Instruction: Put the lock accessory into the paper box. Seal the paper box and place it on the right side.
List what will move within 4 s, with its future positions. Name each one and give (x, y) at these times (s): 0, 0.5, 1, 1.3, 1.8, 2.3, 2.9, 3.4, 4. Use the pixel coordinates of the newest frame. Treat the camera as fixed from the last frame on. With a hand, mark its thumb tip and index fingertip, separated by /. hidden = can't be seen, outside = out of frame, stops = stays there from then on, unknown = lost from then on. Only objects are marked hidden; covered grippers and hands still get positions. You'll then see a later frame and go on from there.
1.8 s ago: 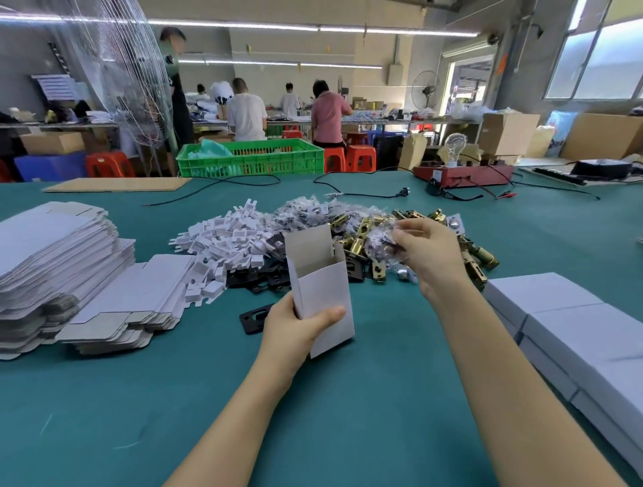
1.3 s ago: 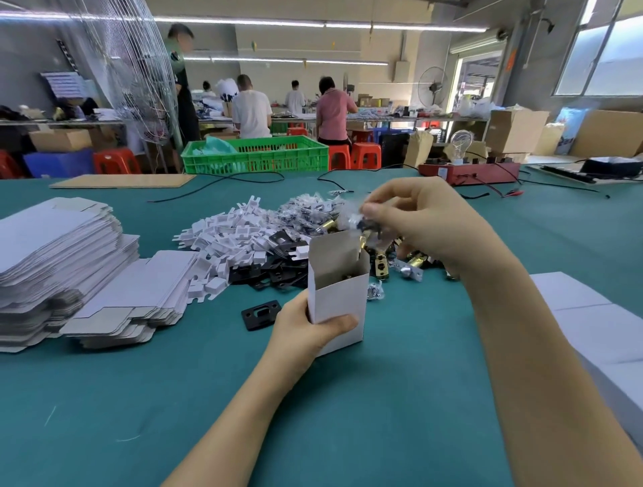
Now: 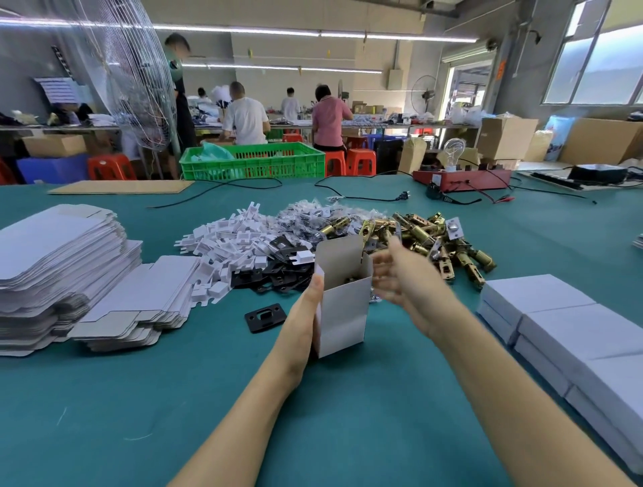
white paper box: (342, 299) (342, 303) (341, 302) (341, 304) (340, 306) (339, 311) (344, 313) stops
left hand: (329, 272)/(344, 264) (333, 279)/(353, 278) (319, 271)/(326, 254) (319, 271)/(329, 254) (317, 268)/(330, 256) (318, 268)/(333, 264) (326, 284)/(341, 276) (330, 273)/(334, 267) (331, 274)/(340, 269)
right hand: (387, 239)/(366, 264) (366, 266)/(335, 280) (364, 262)/(333, 264) (355, 272)/(336, 275) (366, 270)/(348, 257) (370, 269)/(352, 280) (368, 261)/(349, 280) (367, 270)/(353, 268) (365, 271)/(354, 271)

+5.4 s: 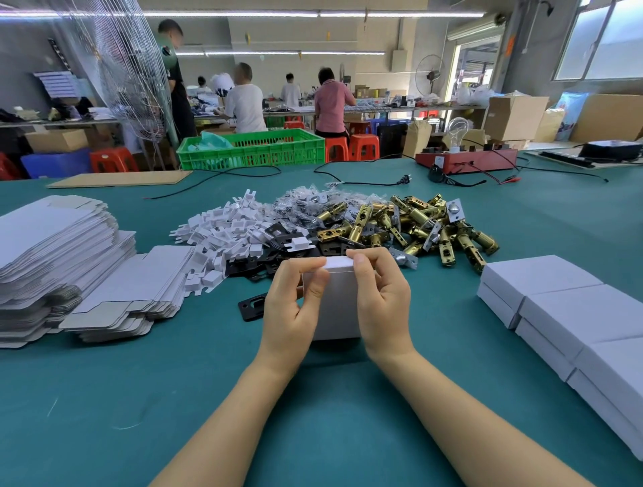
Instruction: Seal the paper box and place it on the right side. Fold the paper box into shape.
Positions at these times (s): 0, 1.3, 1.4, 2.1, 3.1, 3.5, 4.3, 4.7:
white paper box: (338, 298) (353, 303) (400, 265) (535, 265) (559, 265) stops
white paper box: (134, 284) (134, 284) (134, 284) (134, 284) (134, 284) (140, 278) (371, 274) (371, 267)
left hand: (323, 272)/(327, 263) (322, 274)/(334, 282) (315, 272)/(324, 276) (324, 282)/(335, 286) (194, 249)/(196, 237) (170, 293)/(162, 297) (371, 319)/(367, 300) (336, 311)/(332, 273)
right hand: (359, 254)/(345, 262) (329, 320)/(336, 254) (372, 279)/(386, 223) (497, 262)/(541, 251) (367, 291)/(378, 306) (369, 290)/(382, 307) (367, 279)/(377, 316) (376, 271)/(363, 275)

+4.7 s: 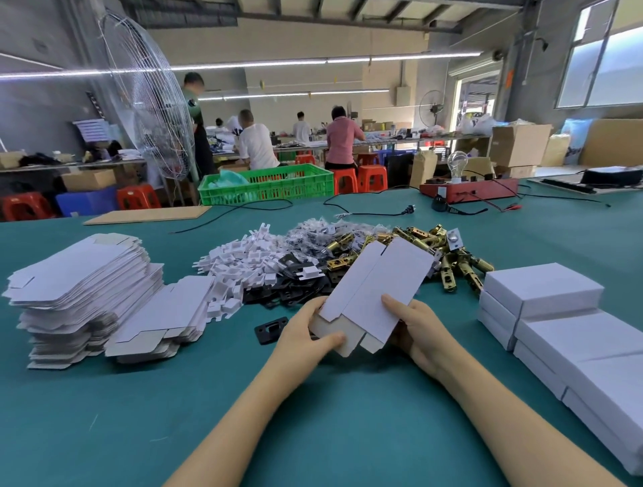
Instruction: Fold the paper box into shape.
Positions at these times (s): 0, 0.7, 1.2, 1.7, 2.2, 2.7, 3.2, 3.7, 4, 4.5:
white paper box: (374, 292) (337, 288) (340, 279) (336, 283) (365, 296) (345, 268) (360, 274) (353, 304) (349, 296) (355, 298)
left hand: (343, 334)/(339, 298) (346, 317)/(323, 277) (339, 297)/(331, 284) (328, 300)/(331, 290) (361, 313)/(354, 297) (339, 290)/(327, 288) (363, 318)/(350, 292) (339, 285)/(344, 270) (339, 285)/(327, 254) (347, 293)/(337, 249)
right hand: (379, 296)/(368, 300) (348, 321)/(355, 283) (368, 318)/(377, 267) (351, 306)/(351, 291) (377, 278)/(367, 280) (360, 281)/(376, 272) (362, 287)/(365, 285) (372, 284)/(366, 277) (359, 288)/(363, 267) (363, 288)/(378, 254)

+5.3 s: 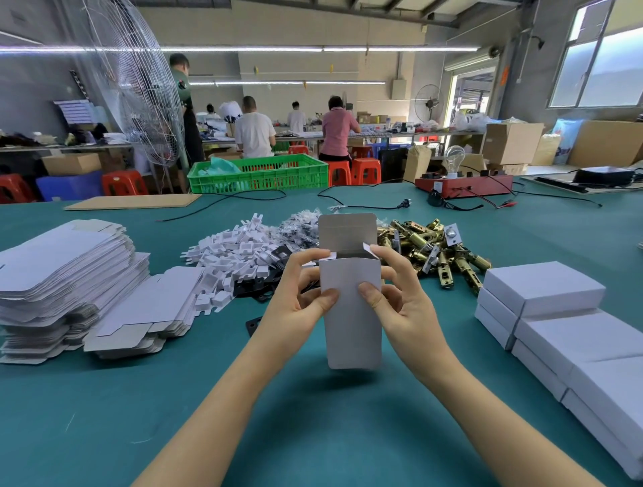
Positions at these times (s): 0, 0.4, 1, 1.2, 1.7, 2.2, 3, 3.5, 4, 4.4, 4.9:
white paper box: (352, 295) (354, 300) (355, 305) (354, 308) (355, 322) (357, 320) (364, 330) (364, 329) (365, 330) (366, 332) (369, 336)
left hand: (334, 291)/(333, 260) (344, 279)/(339, 258) (329, 257)/(341, 234) (328, 252)/(341, 252) (345, 255)/(350, 260) (345, 261)/(350, 252) (354, 267)/(362, 263) (352, 267)/(361, 262) (346, 266)/(352, 263) (346, 268)/(345, 268) (358, 272)/(366, 275)
right hand: (362, 285)/(366, 248) (363, 281)/(371, 265) (363, 277)/(382, 235) (363, 278)/(364, 251) (358, 283)/(362, 268) (376, 261)/(367, 251) (387, 269)/(385, 265) (387, 261)/(386, 265) (386, 262)/(382, 264) (383, 262)/(380, 268) (383, 258)/(380, 271)

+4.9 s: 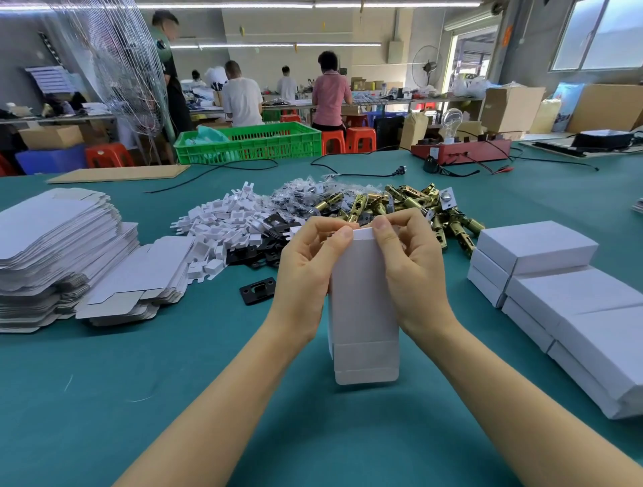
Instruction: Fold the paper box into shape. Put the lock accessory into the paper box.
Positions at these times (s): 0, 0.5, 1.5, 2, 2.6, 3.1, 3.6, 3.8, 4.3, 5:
white paper box: (362, 294) (356, 299) (350, 276) (354, 245) (340, 265) (330, 271) (301, 258) (303, 258) (306, 257) (318, 261)
left hand: (351, 230)/(359, 232) (341, 226)/(350, 231) (318, 216)/(325, 215) (368, 272)/(377, 248) (331, 263)/(323, 252) (345, 284)/(337, 260) (315, 265)/(300, 251) (315, 266)/(303, 251) (317, 266)/(307, 251) (328, 276)/(320, 254)
right hand: (376, 216)/(373, 229) (365, 224)/(365, 237) (373, 220)/(368, 225) (368, 242)/(367, 239) (350, 260)/(348, 250) (342, 272)/(340, 264) (401, 237)/(401, 236) (370, 237)/(384, 248) (384, 231)/(398, 248) (425, 143)/(419, 170)

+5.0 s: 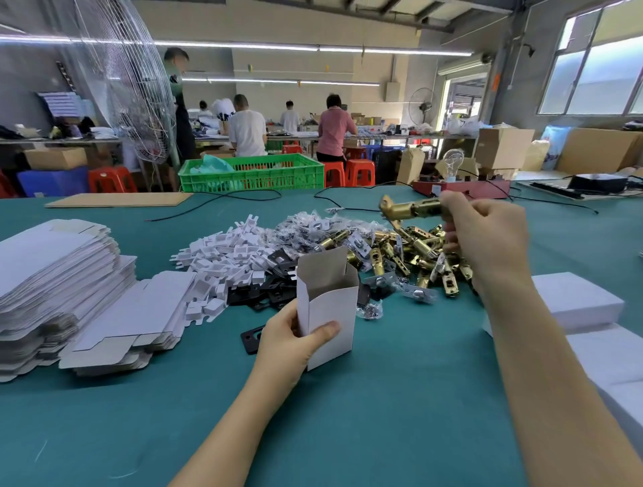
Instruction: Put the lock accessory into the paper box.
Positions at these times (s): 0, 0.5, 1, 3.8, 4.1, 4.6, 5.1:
white paper box: (328, 309) (329, 310) (333, 314) hidden (331, 336) (336, 308) (336, 307)
brass door latch: (414, 210) (343, 260) (345, 276) hidden hidden hidden hidden
small white plastic lock piece: hidden hidden hidden hidden (267, 248) (423, 234) (367, 240)
right hand: (443, 193)/(437, 218) (361, 216)/(367, 240) (345, 233)/(378, 250) (191, 308)/(209, 296) (258, 236)/(256, 206) (420, 206)/(414, 209) (358, 223)/(359, 224)

